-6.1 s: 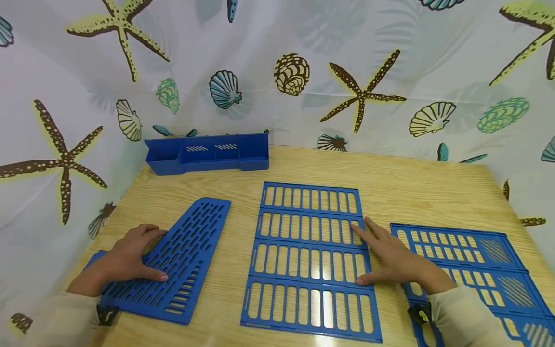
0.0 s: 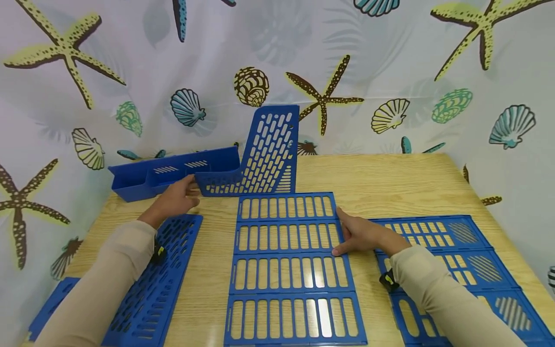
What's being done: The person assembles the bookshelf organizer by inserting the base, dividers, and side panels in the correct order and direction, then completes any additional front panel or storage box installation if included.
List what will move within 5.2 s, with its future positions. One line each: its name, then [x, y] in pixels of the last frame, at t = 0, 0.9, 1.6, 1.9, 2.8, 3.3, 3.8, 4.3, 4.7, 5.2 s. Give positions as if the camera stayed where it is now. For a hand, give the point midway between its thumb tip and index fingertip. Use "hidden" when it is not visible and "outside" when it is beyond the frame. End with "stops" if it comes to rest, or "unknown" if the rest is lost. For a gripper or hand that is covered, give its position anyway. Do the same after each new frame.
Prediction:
blue L-shaped perforated divider: [264, 164] [307, 162] stops
blue L-shaped perforated divider: [156, 281] [156, 281] [156, 281] [156, 271] [156, 247] [190, 195] [193, 193] [196, 190] stops
left hand: [203, 186] [238, 193] [198, 222] unknown

